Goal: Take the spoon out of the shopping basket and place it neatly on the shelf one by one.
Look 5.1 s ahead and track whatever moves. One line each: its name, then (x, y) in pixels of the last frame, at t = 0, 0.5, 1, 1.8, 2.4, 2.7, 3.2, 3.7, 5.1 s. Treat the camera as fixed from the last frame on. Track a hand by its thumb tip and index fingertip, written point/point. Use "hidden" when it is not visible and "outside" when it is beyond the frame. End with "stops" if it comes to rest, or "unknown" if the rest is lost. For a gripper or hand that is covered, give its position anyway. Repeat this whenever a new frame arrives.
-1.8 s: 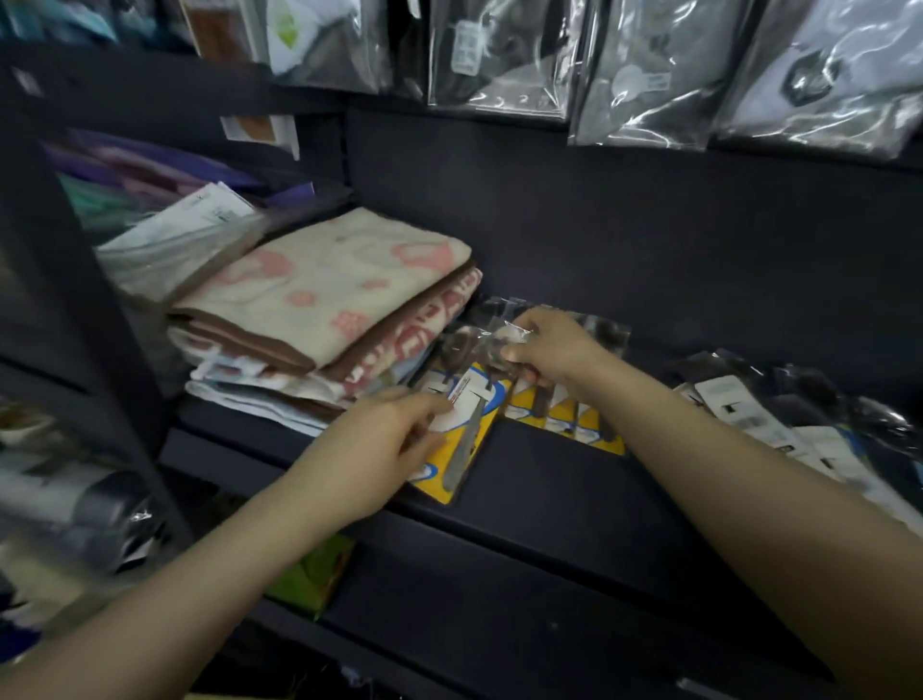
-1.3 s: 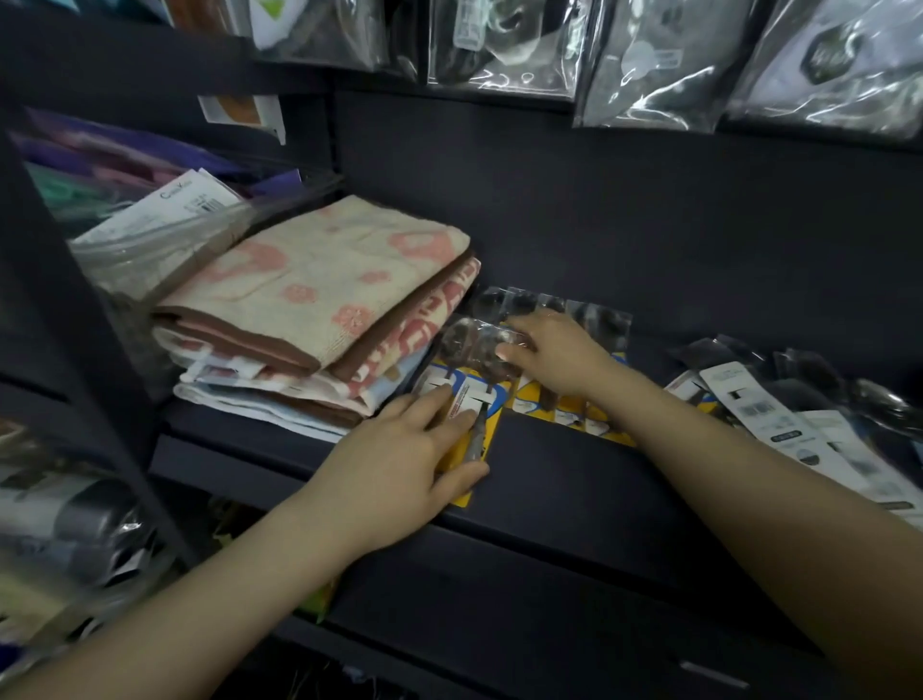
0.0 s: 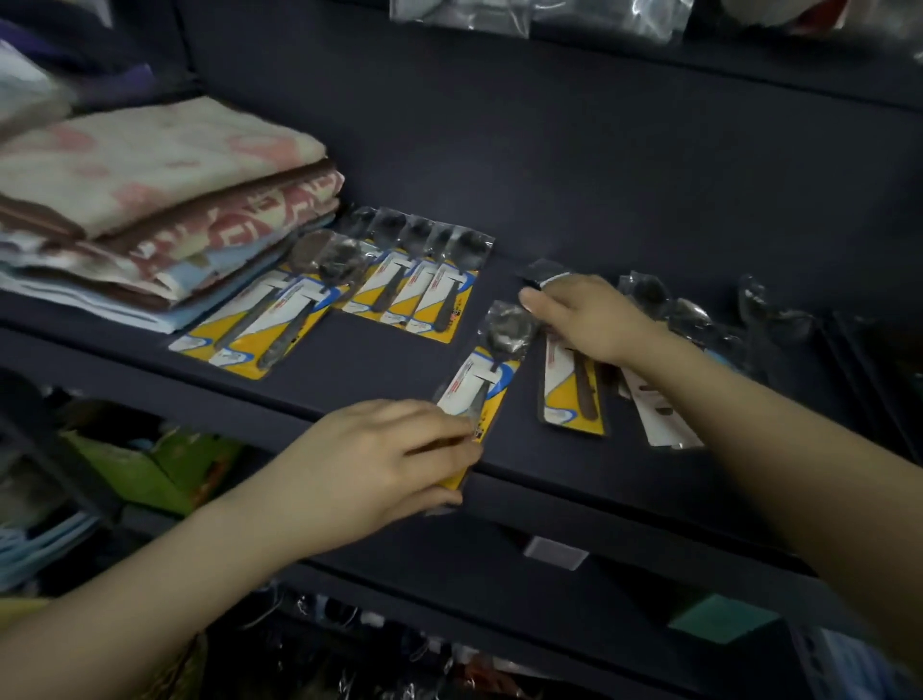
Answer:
spoon in yellow card pack: (479, 387) (374, 316) (349, 331) (344, 306) stops
spoon in yellow card pack: hidden hidden hidden (542, 293) (536, 158) (473, 277) (381, 326) (366, 324) (374, 318)
spoon in yellow card pack: (573, 368) (573, 368) (573, 368) (573, 368) (573, 368) (573, 368) (573, 368) hidden (411, 340)
left hand: (461, 488)/(474, 448) (351, 420)/(359, 362) (293, 382)/(339, 340) (348, 367)/(362, 322) (475, 172)/(494, 189) (451, 206)/(470, 226) (385, 330)/(395, 270) (339, 376)/(388, 327) (412, 398)/(412, 360)
right hand: (517, 294)/(556, 330) (430, 247)/(431, 243) (394, 255)/(392, 250) (543, 308)/(577, 287) (546, 174)/(529, 169) (446, 255)/(443, 251) (442, 240)/(444, 258) (426, 258)/(427, 253) (463, 265)/(453, 268)

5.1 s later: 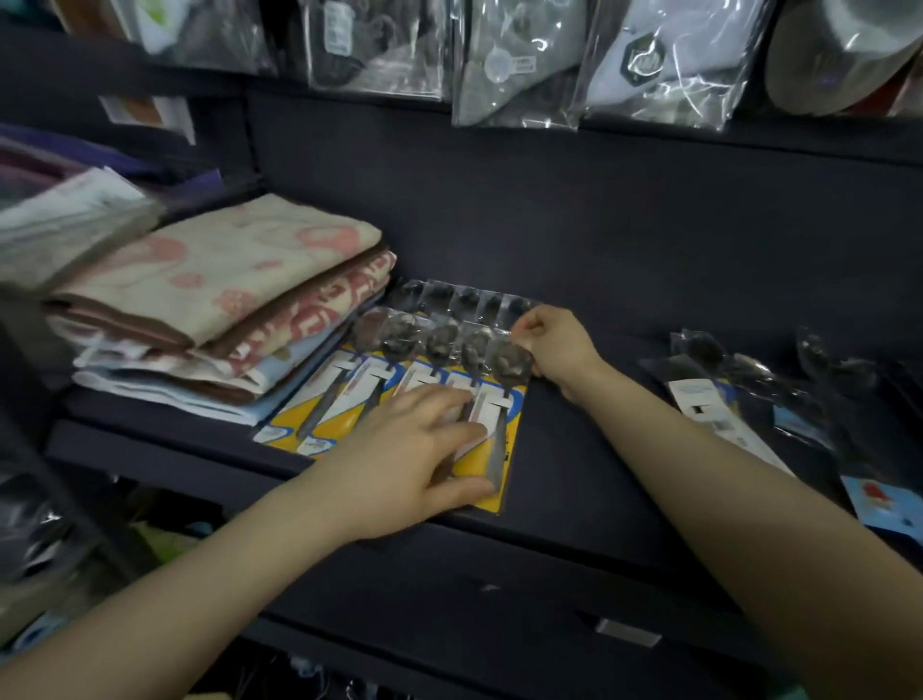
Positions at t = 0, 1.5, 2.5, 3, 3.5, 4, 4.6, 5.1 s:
spoon in yellow card pack: (493, 421) hidden (510, 407) stops
spoon in yellow card pack: hidden (821, 463) (564, 351) (577, 360) stops
spoon in yellow card pack: hidden hidden hidden (711, 434) (757, 451) (598, 427) (601, 456) (634, 446)
left hand: (504, 484)/(486, 436) (650, 347)/(643, 364) (553, 419)/(561, 385) (549, 413)/(553, 396) (543, 502)/(501, 452) (570, 526)/(534, 429) (578, 538)/(539, 446) (637, 457)/(593, 432)
right hand: (518, 334)/(512, 338) (674, 362)/(667, 334) (582, 302)/(585, 298) (618, 317)/(603, 304) (663, 383)/(681, 383) (586, 373)/(600, 365) (579, 356)/(605, 381) (676, 398)/(715, 369)

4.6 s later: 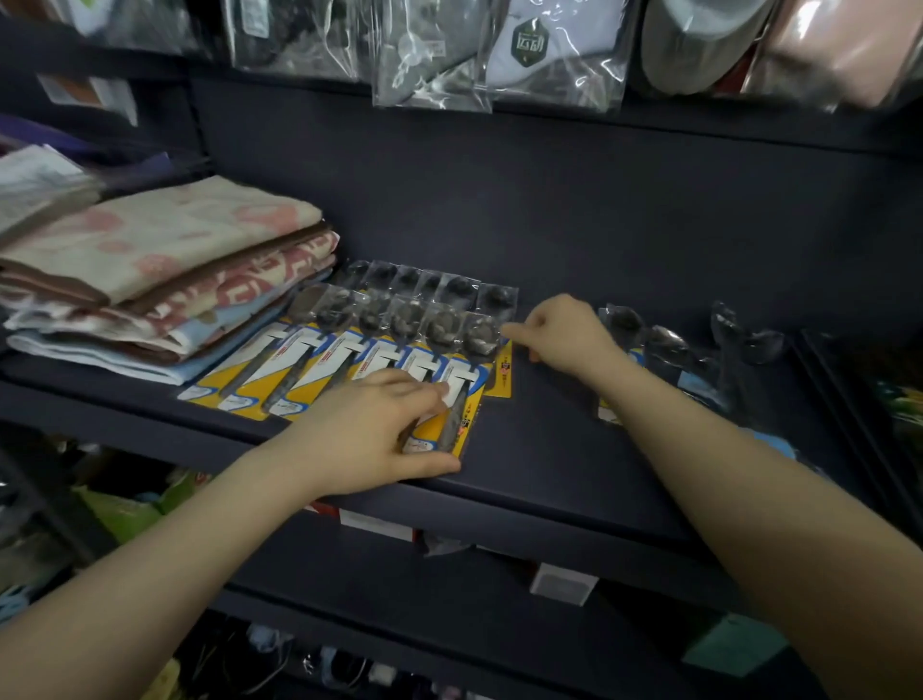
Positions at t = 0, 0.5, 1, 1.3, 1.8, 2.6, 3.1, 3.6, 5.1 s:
spoon in yellow card pack: (619, 354) (627, 365) (651, 332) (609, 306) (508, 405) (509, 411) (509, 403) stops
spoon in yellow card pack: hidden hidden hidden (622, 358) (622, 358) (582, 354) (544, 350) (544, 312) (544, 312)
left hand: (463, 472)/(454, 404) (521, 401)/(501, 389) (490, 401)/(486, 355) (479, 399)/(483, 351) (511, 426)/(520, 362) (513, 460)/(529, 387) (511, 455)/(528, 381) (507, 469)/(519, 384) (506, 409)/(518, 379)
right hand: (503, 325)/(530, 350) (598, 366)/(638, 340) (640, 309)/(654, 331) (610, 286)/(630, 315) (511, 374)/(528, 409) (575, 323)/(577, 330) (561, 309)/(556, 323) (534, 344)/(562, 349) (713, 400)/(752, 406)

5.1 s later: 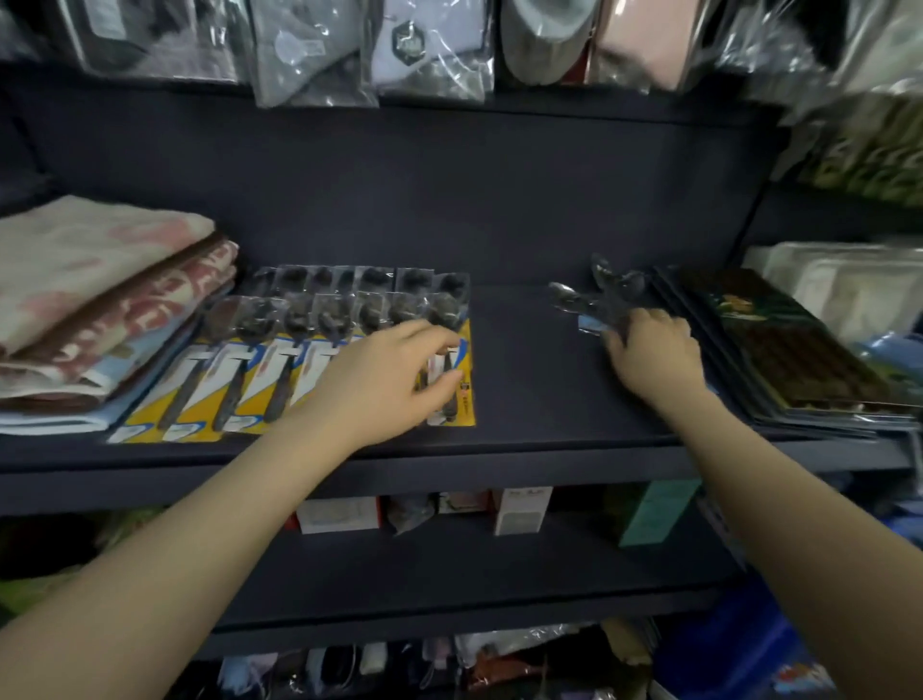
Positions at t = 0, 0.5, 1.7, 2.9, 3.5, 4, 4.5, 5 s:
spoon in clear bag with blue label: hidden (635, 319) (485, 383) (492, 394) (492, 394) (492, 394) (466, 411) (476, 382)
spoon in clear bag with blue label: (591, 310) (591, 310) (591, 310) (615, 331) (588, 262) (551, 303) (526, 328) (488, 344)
left hand: (465, 366)/(462, 343) (556, 308)/(552, 304) (503, 410)/(488, 355) (519, 301)/(518, 304) (561, 260)/(553, 256) (538, 275)/(546, 289) (491, 302)/(484, 296) (483, 274)/(489, 271)
right hand: (609, 330)/(636, 329) (625, 301)/(631, 313) (483, 314)/(488, 312) (559, 299)/(569, 287) (576, 206)/(574, 209) (519, 213)/(521, 229) (535, 257)/(521, 262) (500, 270)/(499, 272)

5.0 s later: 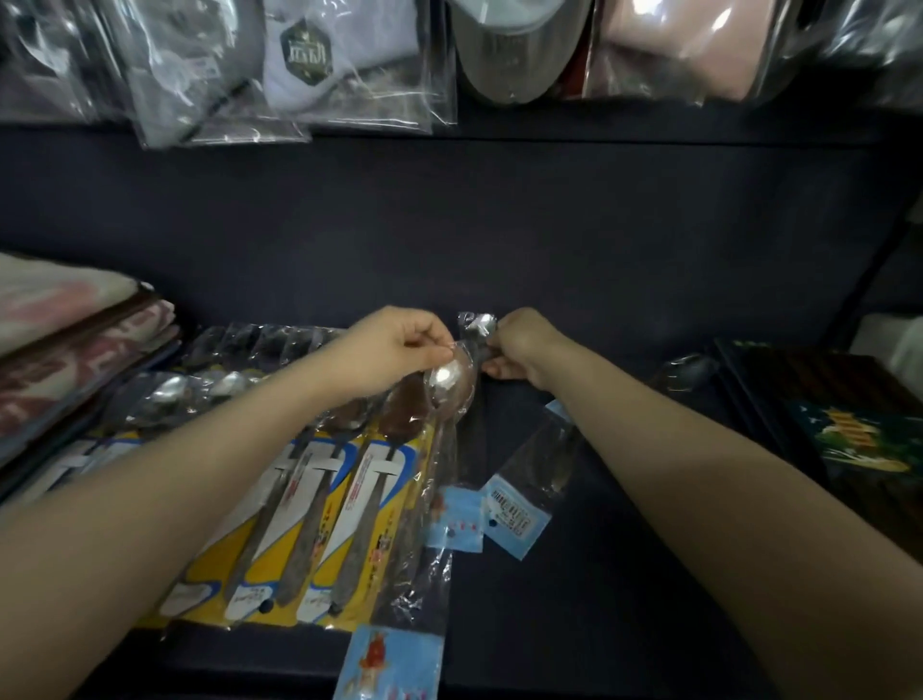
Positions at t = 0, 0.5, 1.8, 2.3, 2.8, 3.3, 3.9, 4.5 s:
spoon in clear bag with blue label: (420, 520) (426, 528) (424, 550) stops
spoon in clear bag with blue label: (548, 462) (548, 462) (528, 489) (536, 441) (542, 516) (483, 592) (499, 581) (499, 581)
spoon in clear bag with blue label: (649, 387) (649, 387) (649, 387) (649, 387) (649, 387) (649, 387) (578, 518) (544, 439)
left hand: (453, 356)/(457, 356) (468, 385)/(472, 359) (565, 495)/(546, 435) (544, 403)/(564, 425) (522, 523)/(551, 520) (457, 653)/(501, 517) (512, 486)/(522, 440) (569, 416)/(563, 430)
right hand: (493, 337)/(487, 343) (503, 355)/(497, 359) (590, 429)/(564, 420) (604, 318)/(620, 290) (545, 348)/(541, 350) (498, 417)/(501, 438) (600, 385)/(615, 372) (590, 276)/(586, 275)

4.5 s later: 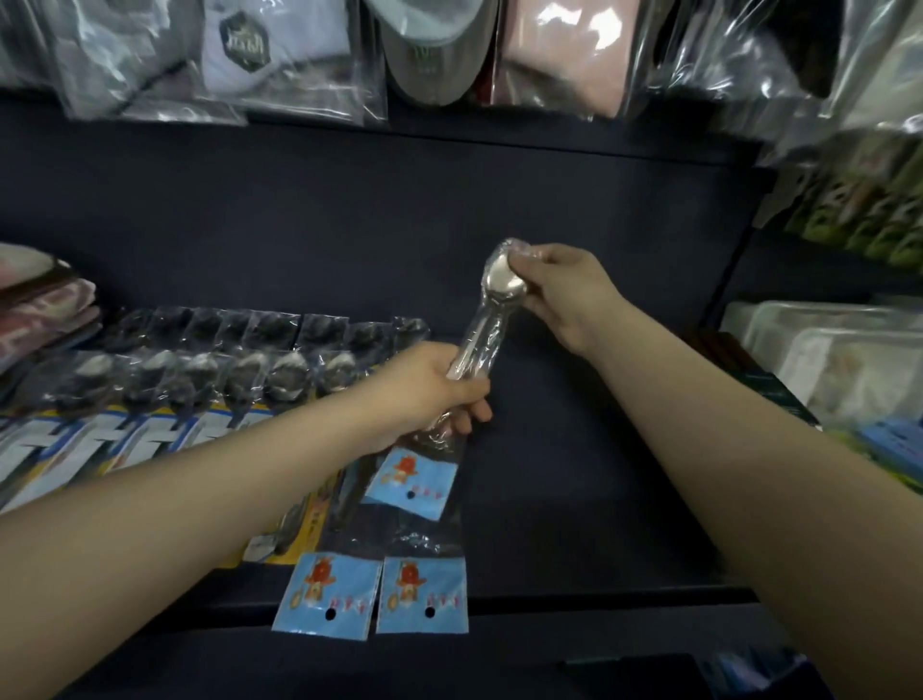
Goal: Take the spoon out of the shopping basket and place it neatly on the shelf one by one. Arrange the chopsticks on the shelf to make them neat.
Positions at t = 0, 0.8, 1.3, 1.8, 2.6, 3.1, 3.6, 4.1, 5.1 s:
spoon in clear bag with blue label: (353, 505) (353, 505) (353, 505) (353, 505) (402, 489) (385, 472) (376, 455) stops
spoon in clear bag with blue label: (430, 512) (424, 493) (456, 486) (458, 479) (483, 482) (474, 473) (445, 442) (452, 450) (452, 450)
spoon in clear bag with blue label: (459, 378) (535, 396) (453, 405) (452, 414) (440, 407) stops
stack of packaged brown chopsticks: (750, 382) (750, 382) (750, 382) (750, 382) (750, 382) (750, 382) (750, 382) (725, 420) (715, 424)
left hand: (490, 378)/(485, 390) (450, 358)/(449, 362) (444, 345)/(447, 338) (351, 497)/(402, 401) (283, 572)/(342, 428) (298, 546)/(344, 430) (289, 544)/(333, 455) (443, 553)/(471, 473) (799, 547)/(732, 429)
right hand: (508, 260)/(505, 260) (509, 334)/(498, 340) (449, 351)/(451, 340) (449, 343)/(438, 342) (384, 388)/(396, 350) (371, 388)/(399, 338) (338, 503)/(358, 422) (690, 468)/(700, 442) (821, 577)/(789, 442)

